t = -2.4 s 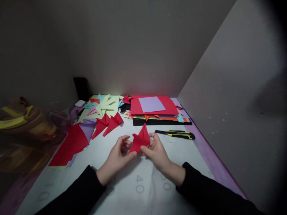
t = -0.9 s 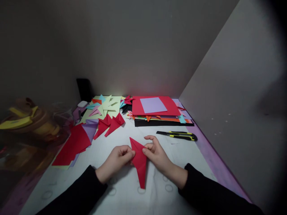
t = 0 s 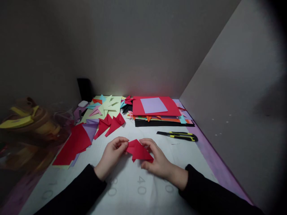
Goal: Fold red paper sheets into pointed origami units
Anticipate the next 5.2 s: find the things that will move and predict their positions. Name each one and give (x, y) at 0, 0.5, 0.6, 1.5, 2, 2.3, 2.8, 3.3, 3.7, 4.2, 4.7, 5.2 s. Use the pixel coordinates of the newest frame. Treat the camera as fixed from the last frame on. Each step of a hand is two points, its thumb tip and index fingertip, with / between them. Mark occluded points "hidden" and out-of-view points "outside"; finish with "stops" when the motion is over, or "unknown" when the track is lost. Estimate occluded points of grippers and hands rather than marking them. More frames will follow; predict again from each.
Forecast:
folded red origami unit: (139, 152) (144, 148) (145, 148) (137, 139) (139, 142) (138, 143) (136, 149) (137, 159) (138, 158) (140, 159) (142, 162) (142, 155)
left hand: (130, 143)/(128, 143) (132, 149)/(133, 142) (133, 150)/(134, 143) (128, 142)/(128, 139) (126, 143)/(128, 139) (127, 143)/(129, 139) (126, 147)/(131, 142) (133, 155)/(140, 151) (132, 158)/(141, 149) (132, 158)/(142, 150) (137, 156)/(142, 152) (139, 155)/(142, 148)
right hand: (139, 164)/(140, 144) (147, 141)/(148, 139) (147, 141)/(148, 141) (150, 144)/(146, 142) (148, 143)/(140, 144) (146, 147)/(141, 145) (143, 148)/(141, 147) (142, 154)/(138, 154) (143, 153)/(139, 155) (144, 153)/(140, 155) (146, 156)/(144, 159) (148, 154)/(142, 154)

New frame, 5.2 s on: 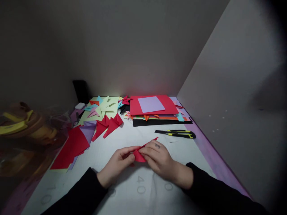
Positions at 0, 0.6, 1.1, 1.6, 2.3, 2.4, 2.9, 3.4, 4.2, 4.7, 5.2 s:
folded red origami unit: (139, 155) (139, 143) (139, 146) (139, 152) (138, 163) (139, 158) (137, 157) (144, 147) (132, 155) (125, 148) (133, 159)
left hand: (137, 156)/(140, 148) (134, 156)/(137, 144) (132, 153)/(136, 145) (135, 154)/(139, 149) (135, 154)/(136, 159) (134, 153)/(134, 148) (136, 151)/(127, 143) (130, 147)/(123, 141) (135, 151)/(130, 146) (128, 142)/(124, 138) (136, 151)/(133, 149)
right hand: (145, 154)/(139, 154) (142, 154)/(140, 154) (143, 149)/(139, 150) (143, 146)/(142, 149) (140, 154)/(140, 159) (143, 150)/(143, 156) (139, 153)/(144, 157) (146, 139)/(152, 146) (134, 161)/(144, 164) (133, 163)/(143, 167) (136, 156)/(143, 162)

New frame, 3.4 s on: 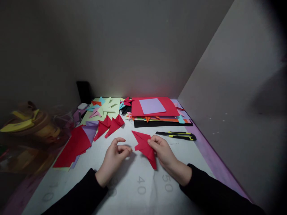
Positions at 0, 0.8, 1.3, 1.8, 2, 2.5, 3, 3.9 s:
folded red origami unit: (145, 148) (133, 155) (126, 148) (134, 159) (133, 159) (124, 148) (132, 162) (135, 166)
left hand: (132, 147)/(125, 141) (136, 151)/(131, 146) (130, 142)/(126, 138) (137, 151)/(134, 149) (137, 152)/(134, 152) (127, 142)/(125, 143) (133, 150)/(133, 145) (128, 142)/(127, 148)
right hand: (147, 140)/(153, 146) (135, 161)/(145, 165) (134, 163)/(144, 168) (137, 156)/(144, 162) (137, 157)/(143, 163) (136, 164)/(142, 168) (138, 151)/(141, 157) (138, 152)/(144, 159)

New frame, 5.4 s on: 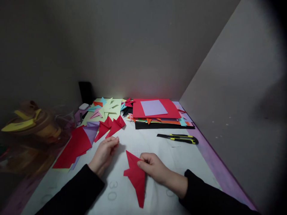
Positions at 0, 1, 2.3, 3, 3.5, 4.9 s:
folded red origami unit: (136, 176) (135, 164) (130, 155) (126, 154) (132, 159) (117, 108)
left hand: (122, 140)/(117, 148) (131, 146)/(127, 146) (131, 148)/(127, 146) (127, 144)/(125, 142) (130, 148)/(128, 145) (131, 158)/(135, 159)
right hand: (136, 162)/(144, 167) (136, 158)/(144, 162) (134, 160)/(139, 164) (140, 152)/(143, 158) (139, 153)/(143, 159) (123, 106)/(125, 102)

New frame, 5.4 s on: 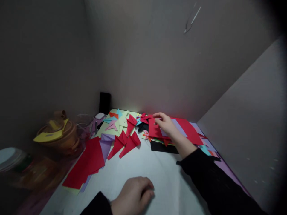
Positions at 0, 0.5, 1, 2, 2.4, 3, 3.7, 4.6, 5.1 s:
bunch of purple and red paper squares: (175, 127) (175, 127) (172, 126) (151, 165) (150, 165) (149, 160) hidden (175, 133) (176, 134)
red square paper sheet: hidden hidden hidden (150, 163) (149, 164) (146, 160) (136, 163) (142, 157) (152, 173)
left hand: (150, 194)/(155, 193) (152, 192)/(155, 192) (150, 186)/(153, 175) (137, 161)/(128, 151) (138, 162)/(130, 154) (134, 164)/(137, 159) (149, 180)/(145, 166) (135, 159)/(132, 157) (140, 165)/(132, 165)
right hand: (155, 120)/(153, 117) (167, 138)/(166, 127) (183, 132)/(175, 124) (172, 164)/(160, 159) (170, 169)/(160, 154) (166, 164)/(156, 149) unknown

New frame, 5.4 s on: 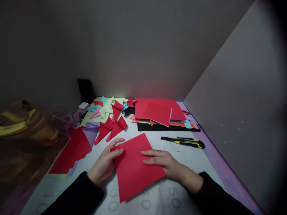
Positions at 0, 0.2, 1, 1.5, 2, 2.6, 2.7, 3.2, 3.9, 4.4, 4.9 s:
red square paper sheet: (137, 166) (134, 157) (141, 148) (141, 150) (140, 150) (140, 151) (141, 151) (139, 150) (139, 154) (138, 148) (138, 149)
left hand: (126, 150)/(125, 140) (128, 150)/(127, 143) (131, 152)/(131, 150) (128, 150)/(125, 156) (128, 150)/(125, 156) (127, 150)/(116, 150) (127, 150)/(117, 150) (126, 149)/(116, 151) (119, 156)/(119, 154) (127, 154)/(126, 145) (124, 149)/(120, 153)
right hand: (151, 169)/(143, 163) (151, 156)/(150, 156) (154, 144)/(159, 150) (155, 146)/(163, 149) (154, 145)/(162, 141) (155, 146)/(162, 142) (155, 146)/(161, 142) (154, 145)/(161, 142) (154, 150)/(153, 145) (156, 147)/(160, 144) (156, 146)/(161, 142)

